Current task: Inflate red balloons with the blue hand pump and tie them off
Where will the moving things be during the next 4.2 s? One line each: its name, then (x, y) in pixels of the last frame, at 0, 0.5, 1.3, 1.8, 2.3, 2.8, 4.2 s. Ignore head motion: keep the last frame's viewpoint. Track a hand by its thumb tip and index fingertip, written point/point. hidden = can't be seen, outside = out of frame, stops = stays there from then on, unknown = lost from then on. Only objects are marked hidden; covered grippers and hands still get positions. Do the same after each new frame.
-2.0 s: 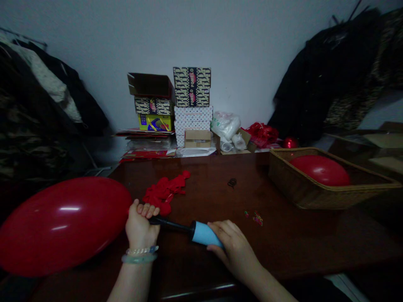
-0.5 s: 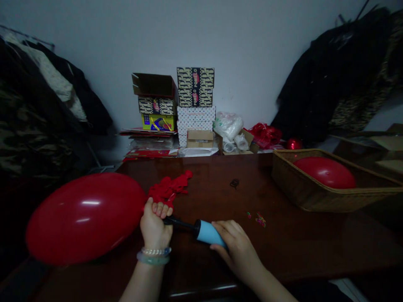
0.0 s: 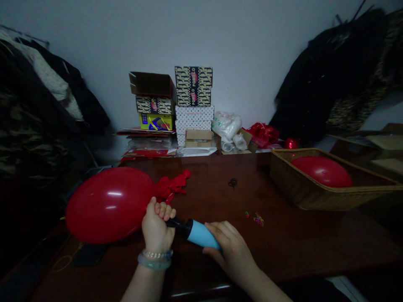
inflated red balloon: (110, 206) (54, 221) (103, 199) (58, 234) (104, 197) (91, 205) (58, 225)
left hand: (158, 195)/(157, 213) (137, 196)/(135, 213) (157, 195)/(155, 213) (138, 196)/(135, 213) (163, 198)/(161, 214) (148, 195)/(145, 212) (138, 197)/(134, 212)

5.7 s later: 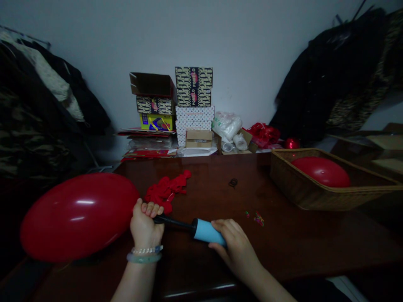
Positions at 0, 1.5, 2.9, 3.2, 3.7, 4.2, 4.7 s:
inflated red balloon: (79, 217) (105, 203) (108, 205) (104, 200) (86, 221) (115, 201) (95, 211)
left hand: (147, 197)/(144, 211) (154, 196)/(155, 212) (161, 197)/(161, 213) (166, 196)/(166, 212) (149, 196)/(146, 211) (166, 199)/(166, 215) (154, 196)/(152, 211)

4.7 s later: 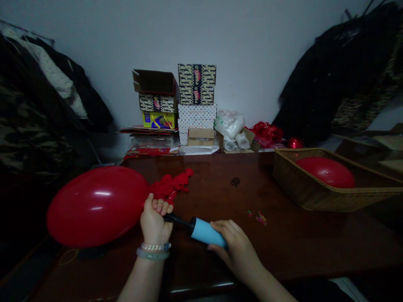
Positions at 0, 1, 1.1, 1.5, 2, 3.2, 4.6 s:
inflated red balloon: (98, 206) (102, 208) (84, 212) (99, 209) (109, 203) (123, 201) (76, 201)
left hand: (157, 192)/(155, 208) (157, 193)/(156, 208) (151, 193)/(149, 208) (148, 194)/(148, 208) (163, 196)/(164, 213) (164, 194)/(165, 210) (148, 190)/(147, 207)

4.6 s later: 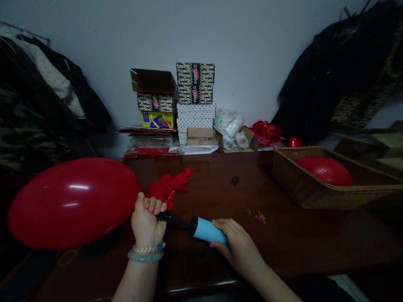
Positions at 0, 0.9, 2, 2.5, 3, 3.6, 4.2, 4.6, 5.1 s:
inflated red balloon: (74, 203) (118, 193) (121, 200) (60, 217) (101, 212) (60, 223) (116, 205) (101, 204) (93, 215)
left hand: (147, 191)/(147, 208) (165, 192)/(165, 210) (163, 193)/(165, 210) (136, 193)/(138, 210) (153, 193)/(157, 211) (136, 193)/(140, 211) (164, 195)/(167, 214) (155, 192)/(158, 211) (150, 193)/(153, 209)
right hand: (213, 243)/(212, 224) (212, 244)/(212, 225) (213, 244)/(213, 226) (215, 240)/(214, 221) (214, 242)/(214, 224) (217, 239)/(215, 217) (212, 245)/(211, 224) (213, 247)/(210, 223) (218, 236)/(216, 218)

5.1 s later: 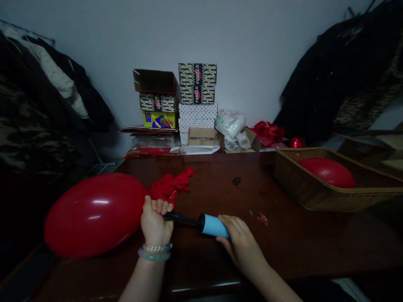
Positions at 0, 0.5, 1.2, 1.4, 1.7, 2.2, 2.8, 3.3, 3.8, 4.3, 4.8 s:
inflated red balloon: (95, 215) (104, 211) (103, 208) (109, 211) (101, 206) (94, 215) (106, 204) (82, 218) (112, 207) (83, 216) (113, 202)
blue and black hand pump: (204, 224) (194, 227) (200, 228) (197, 228) (197, 228) (205, 225) (195, 228) (203, 225) (197, 228) (203, 224) (199, 230)
left hand: (151, 194)/(155, 210) (158, 193)/(161, 211) (153, 194)/(155, 211) (163, 195)/(165, 213) (154, 194)/(157, 211) (151, 193)/(153, 209) (158, 194)/(159, 211) (146, 191)/(148, 208) (165, 196)/(169, 215) (150, 192)/(150, 208) (164, 197)/(168, 216)
right hand: (219, 237)/(218, 219) (212, 246)/(210, 224) (216, 242)/(215, 222) (213, 242)/(213, 224) (213, 245)/(214, 223) (221, 240)/(220, 221) (211, 245)/(212, 225) (220, 239)/(218, 220) (213, 246)/(212, 225) (220, 239)/(219, 219) (214, 248)/(214, 228)

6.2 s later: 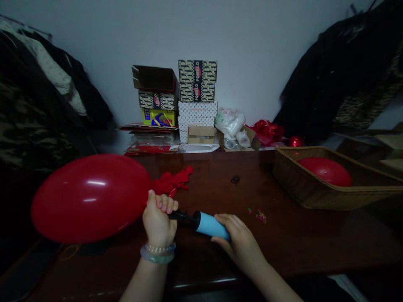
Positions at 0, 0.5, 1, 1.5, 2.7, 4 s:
inflated red balloon: (91, 198) (86, 205) (100, 203) (69, 220) (70, 213) (70, 218)
blue and black hand pump: (199, 221) (206, 219) (197, 222) (205, 218) stops
left hand: (157, 189)/(159, 208) (143, 186)/(150, 203) (162, 191)/(168, 209) (140, 185)/(148, 202) (143, 184)/(146, 202) (146, 185)/(146, 202)
right hand: (214, 238)/(215, 218) (221, 233)/(221, 214) (212, 240)/(212, 221) (222, 232)/(221, 213) (224, 230)/(223, 211) (224, 229)/(224, 212)

